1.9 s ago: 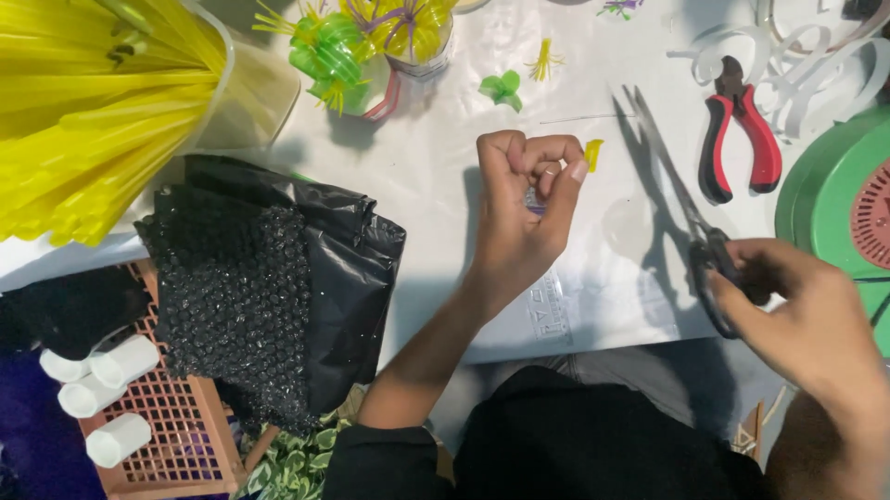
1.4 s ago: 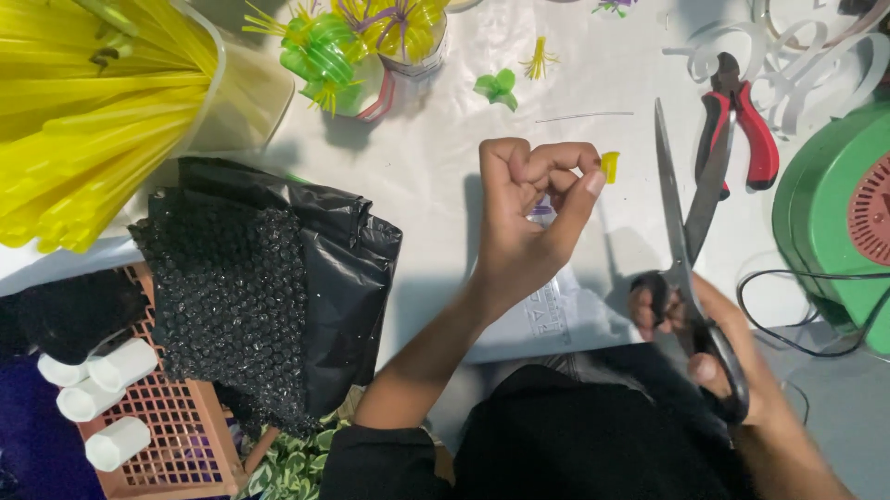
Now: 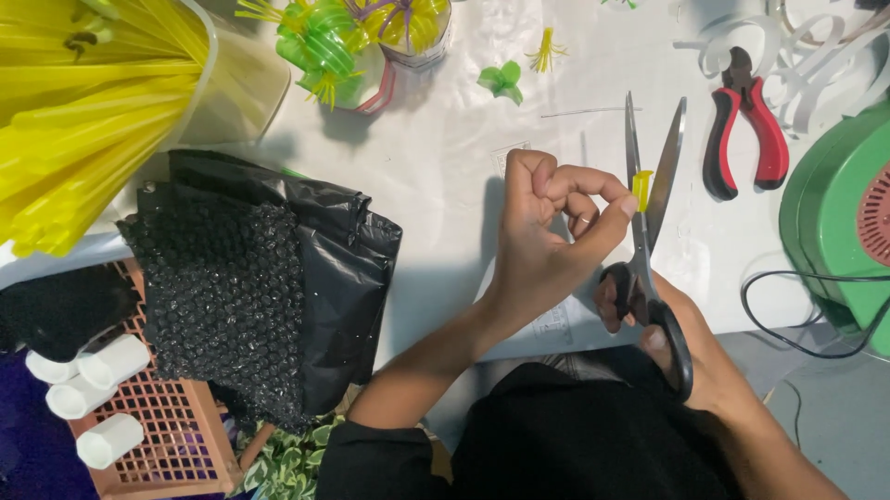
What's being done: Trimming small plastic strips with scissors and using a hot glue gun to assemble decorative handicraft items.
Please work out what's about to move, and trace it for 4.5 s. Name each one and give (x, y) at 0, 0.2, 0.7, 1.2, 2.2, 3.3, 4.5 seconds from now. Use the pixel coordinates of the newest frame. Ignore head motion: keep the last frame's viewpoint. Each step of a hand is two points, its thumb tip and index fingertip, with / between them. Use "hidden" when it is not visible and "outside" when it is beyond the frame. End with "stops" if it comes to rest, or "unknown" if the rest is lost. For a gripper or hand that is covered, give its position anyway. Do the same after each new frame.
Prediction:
left hand: (625, 207)/(556, 194) (624, 207)/(555, 193) (622, 206)/(554, 194) (620, 211)/(562, 192) (616, 187)/(618, 204) (615, 188)/(616, 205) (612, 185)/(614, 186)
right hand: (647, 325)/(609, 319) (641, 316)/(616, 323) (640, 313)/(610, 322) (634, 315)/(612, 321) (635, 321)/(617, 328) (629, 321)/(617, 330) (638, 329)/(611, 338)

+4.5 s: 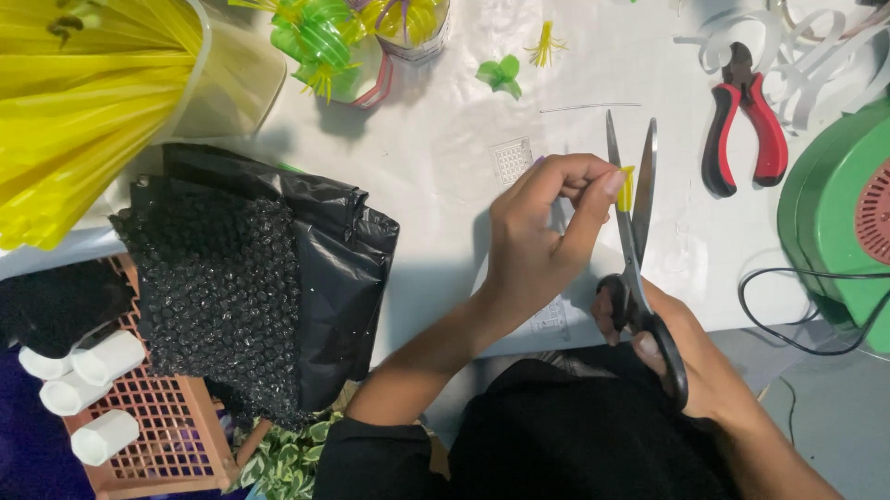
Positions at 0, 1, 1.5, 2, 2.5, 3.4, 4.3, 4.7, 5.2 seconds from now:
left hand: (610, 181)/(612, 182) (621, 198)/(626, 203) (622, 197)/(628, 209) (624, 198)/(626, 211) (623, 198)/(627, 210) stops

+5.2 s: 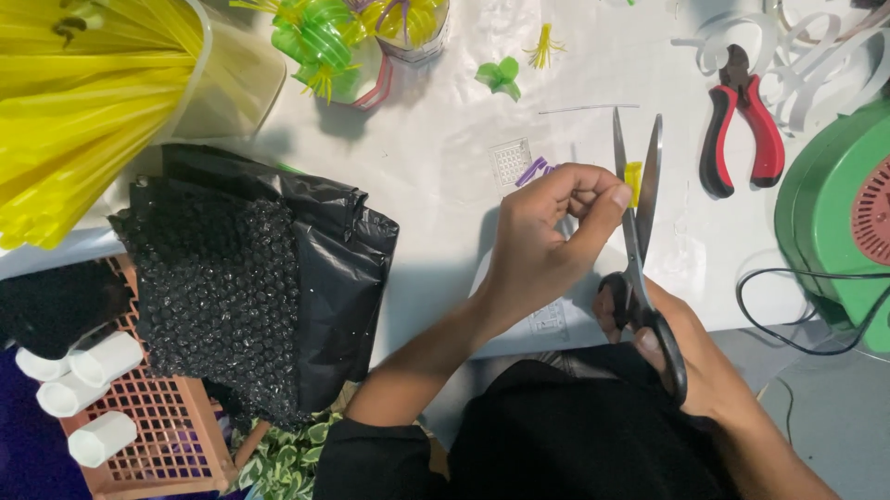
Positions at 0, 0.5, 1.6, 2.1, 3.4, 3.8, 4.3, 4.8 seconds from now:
right hand: (638, 325)/(610, 332) (639, 317)/(611, 331) (627, 317)/(619, 332) (621, 314)/(621, 329) (640, 333)/(614, 342) (640, 324)/(612, 335) (645, 322)/(618, 331) (639, 316)/(617, 331)

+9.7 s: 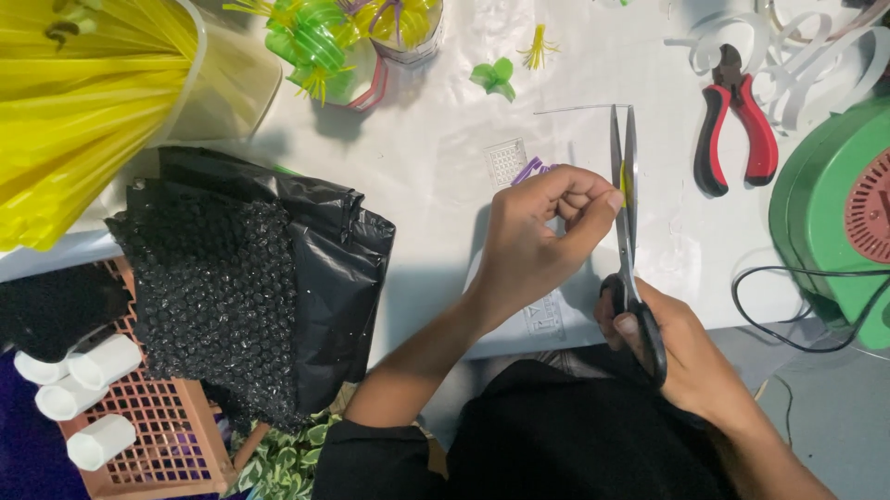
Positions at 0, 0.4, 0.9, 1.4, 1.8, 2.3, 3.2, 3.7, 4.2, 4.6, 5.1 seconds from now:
black-handled scissors: (626, 264) (626, 264) (682, 266) (802, 232) (809, 196) (845, 194) (803, 194) (770, 186) (667, 300) (646, 281) (647, 274)
small yellow plastic strip: (623, 183) (623, 183) (629, 184) (658, 210) (661, 256) (686, 215) (665, 206) (651, 202) (634, 189) (645, 199) (642, 195)
left hand: (614, 199)/(611, 216) (614, 199)/(615, 211) (612, 204)/(615, 211) (633, 217)/(639, 218) (638, 230)/(651, 241) (650, 232)/(655, 210) (648, 216)/(652, 213) (642, 220)/(642, 223) (625, 201)/(624, 215) (638, 211)/(637, 223) (637, 210)/(635, 222)
right hand: (620, 314)/(611, 336) (616, 312)/(613, 334) (692, 348)/(633, 323) (670, 248)/(716, 221) (674, 263)/(698, 237) (670, 225)/(723, 204) (644, 225)/(698, 208) (636, 223)/(688, 214) (691, 379)/(639, 355) (656, 356)/(623, 343) (651, 348)/(626, 340)

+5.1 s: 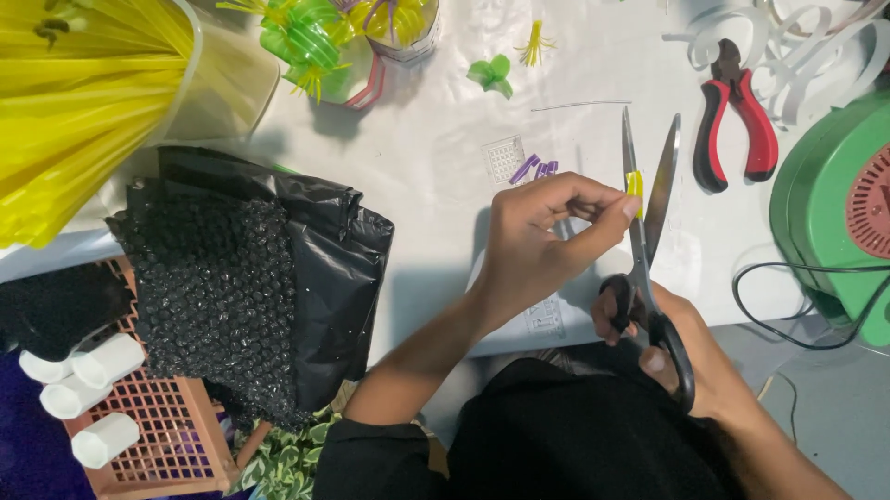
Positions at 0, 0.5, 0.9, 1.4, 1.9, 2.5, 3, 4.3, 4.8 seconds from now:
black-handled scissors: (641, 271) (642, 269) (645, 270) (643, 269) (799, 188) (751, 173) (676, 233) (629, 274) (632, 269)
small yellow plastic strip: (634, 192) (636, 191) (641, 193) (640, 212) (656, 202) (630, 224) (608, 175) (615, 197) (617, 196)
left hand: (629, 207)/(628, 219) (632, 208)/(631, 218) (637, 213)/(636, 214) (627, 208)/(629, 215) (637, 216)/(640, 217) (629, 208)/(625, 223) (590, 172)/(595, 188) (604, 185)/(607, 192) (607, 187)/(611, 193)
right hand: (644, 344)/(621, 337) (642, 342)/(618, 333) (641, 344)/(623, 329) (639, 342)/(620, 327) (662, 213)/(699, 198) (632, 228)/(668, 213) (648, 307)/(638, 282) (628, 345)/(617, 336) (630, 340)/(613, 330)

